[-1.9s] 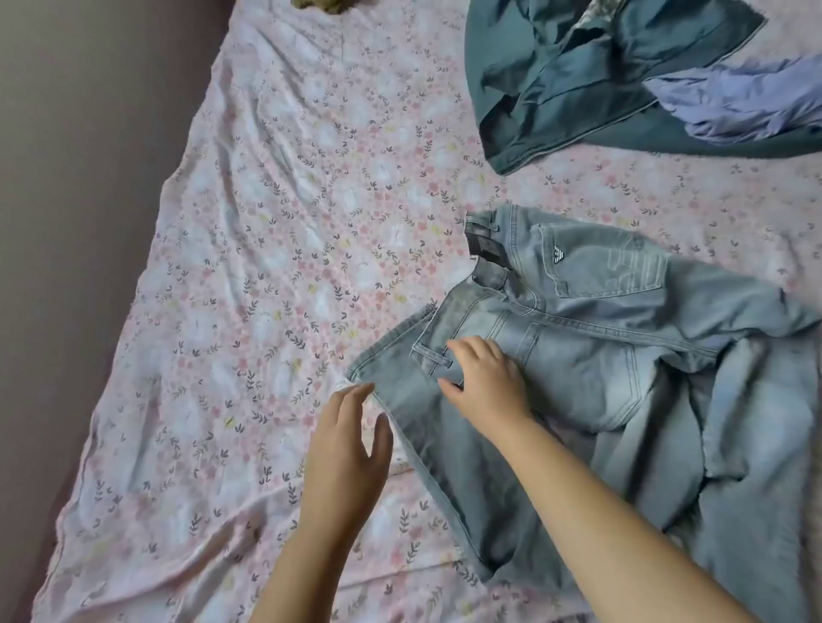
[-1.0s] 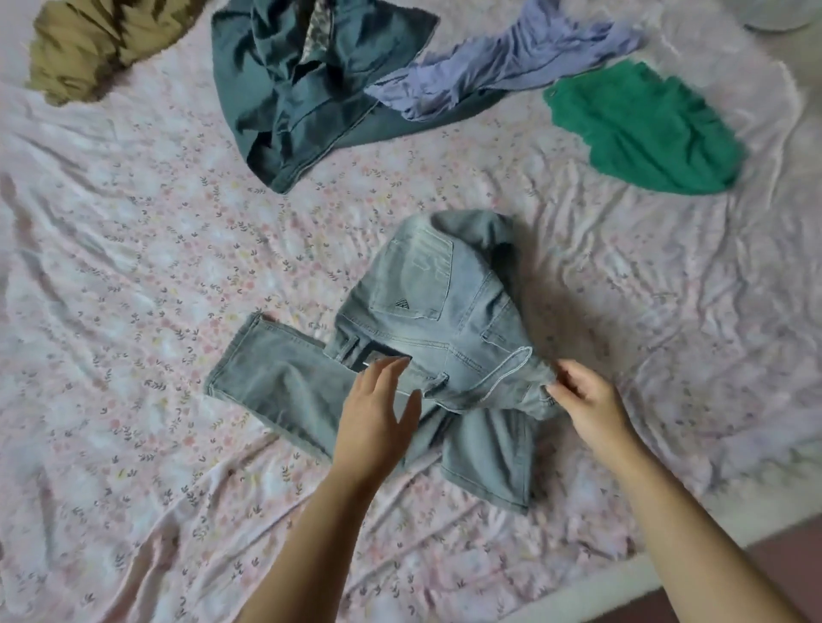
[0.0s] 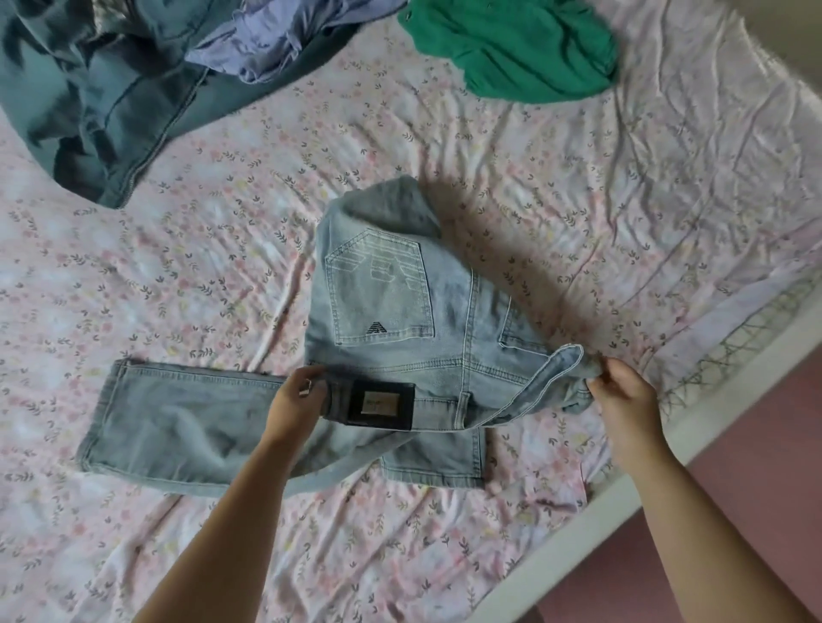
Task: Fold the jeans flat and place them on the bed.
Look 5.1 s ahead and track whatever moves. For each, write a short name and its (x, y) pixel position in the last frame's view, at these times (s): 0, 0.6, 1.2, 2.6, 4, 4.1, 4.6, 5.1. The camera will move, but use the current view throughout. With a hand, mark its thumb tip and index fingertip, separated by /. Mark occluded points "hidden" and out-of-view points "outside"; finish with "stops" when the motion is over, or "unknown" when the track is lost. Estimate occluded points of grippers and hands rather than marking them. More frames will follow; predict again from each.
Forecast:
light blue jeans: (398, 340) (364, 406) hidden hidden hidden hidden hidden hidden
left hand: (319, 386)/(324, 372) outside unknown
right hand: (587, 379)/(578, 364) (678, 54)/(649, 4) unknown

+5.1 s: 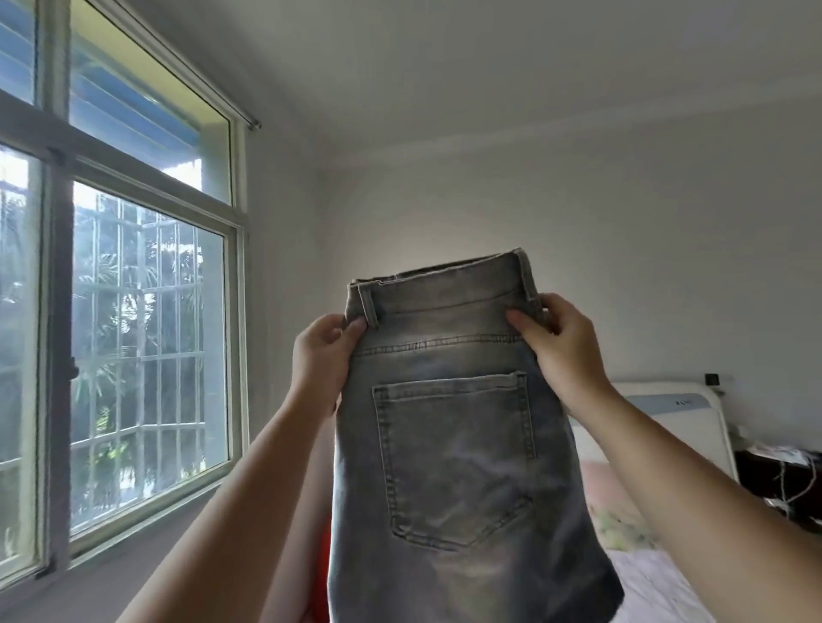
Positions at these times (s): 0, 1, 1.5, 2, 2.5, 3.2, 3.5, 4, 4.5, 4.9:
light blue jeans: (460, 462) hidden hidden outside outside outside outside outside outside outside

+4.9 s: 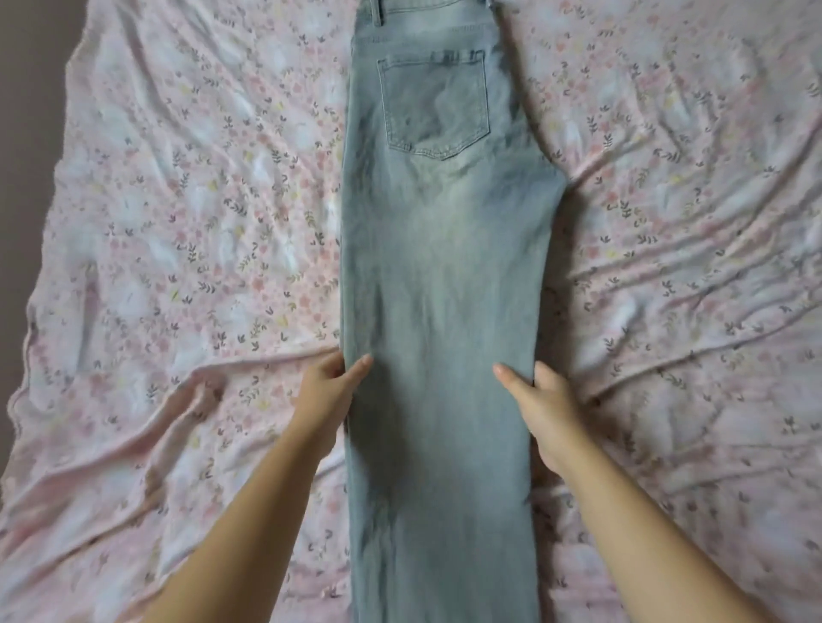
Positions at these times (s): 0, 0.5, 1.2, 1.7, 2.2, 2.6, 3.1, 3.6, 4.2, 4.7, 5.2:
light blue jeans: (441, 308) (441, 351) (438, 469) (439, 608) (461, 392) (456, 256) (438, 252) (439, 267) (489, 420) (526, 515) (480, 330)
left hand: (368, 357)/(371, 366) (379, 466)/(382, 468) outside outside outside (357, 367)/(345, 373) (358, 305)/(341, 295) (384, 423)/(346, 392) outside outside (361, 295)/(355, 281)
right hand: (493, 367)/(495, 372) (498, 465)/(497, 476) outside outside outside (557, 315)/(564, 339) (513, 310)/(521, 300) (491, 428)/(530, 412) outside/(715, 604) outside (589, 281)/(593, 255)

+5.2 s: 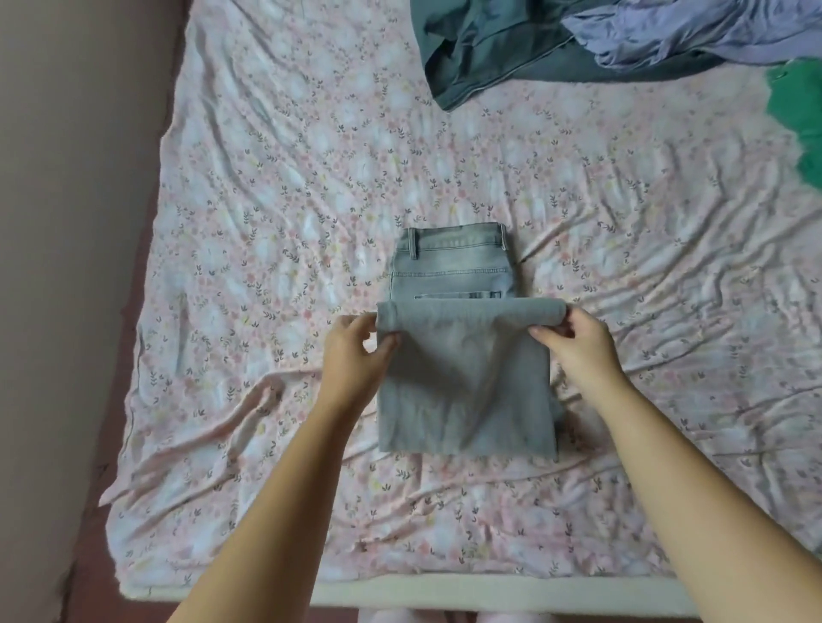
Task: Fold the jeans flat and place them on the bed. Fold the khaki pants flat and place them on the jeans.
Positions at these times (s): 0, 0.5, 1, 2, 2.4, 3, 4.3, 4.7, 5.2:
light blue jeans: (465, 353) (463, 338) (457, 338) (452, 320) (456, 324) (357, 378) (353, 351) stops
left hand: (395, 332)/(390, 323) (413, 261)/(402, 254) (404, 269)/(389, 265) (428, 365)/(420, 336) (410, 336)/(394, 305) (291, 390)/(283, 356) outside unknown
right hand: (529, 327)/(533, 310) (498, 250)/(503, 248) (484, 240)/(491, 234) (456, 374)/(454, 341) (505, 347)/(515, 309) (408, 395)/(412, 355) outside unknown

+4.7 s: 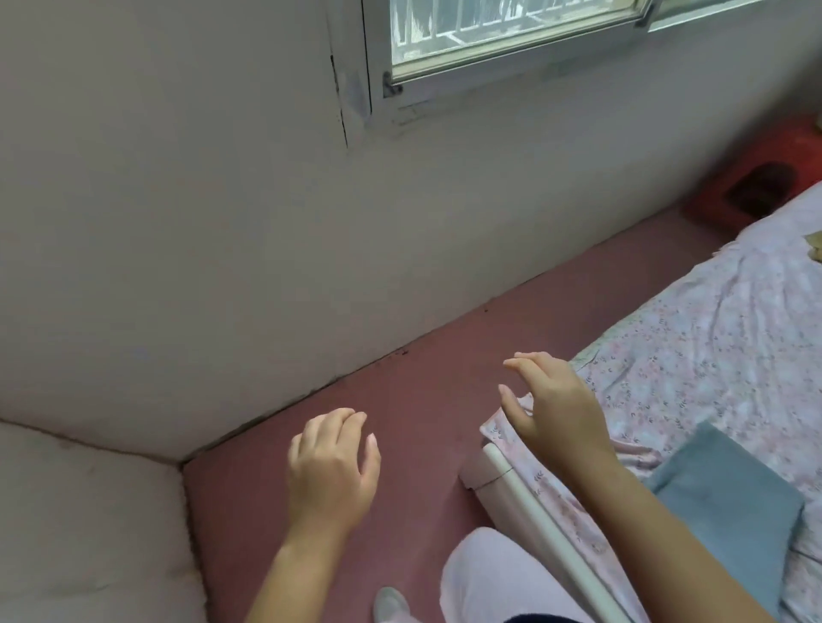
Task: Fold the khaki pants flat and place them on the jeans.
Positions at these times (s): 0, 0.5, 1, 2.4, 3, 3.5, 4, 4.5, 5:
khaki pants: (814, 245) (814, 245) (814, 245) (814, 245) (814, 245) outside outside outside outside
left hand: (367, 436)/(361, 425) (494, 185)/(488, 190) (653, 124)/(649, 133) outside outside outside outside outside outside
right hand: (506, 385)/(508, 373) (583, 240)/(592, 226) (699, 175)/(709, 174) outside outside outside outside outside outside

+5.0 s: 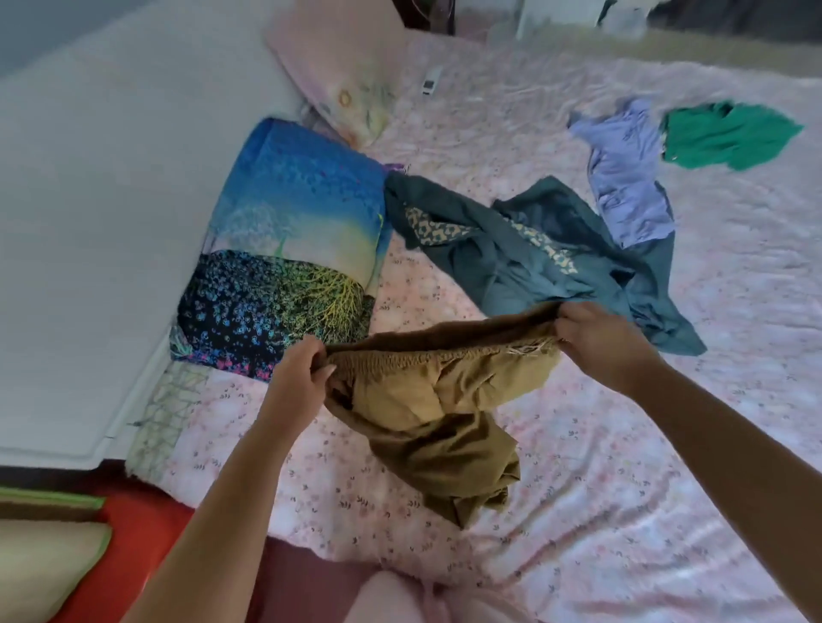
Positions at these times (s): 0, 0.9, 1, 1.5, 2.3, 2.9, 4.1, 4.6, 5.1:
khaki pants: (439, 411) (473, 62) (481, 35) outside outside (547, 1) (487, 18) (618, 175) hidden
left hand: (328, 365)/(321, 365) outside unknown

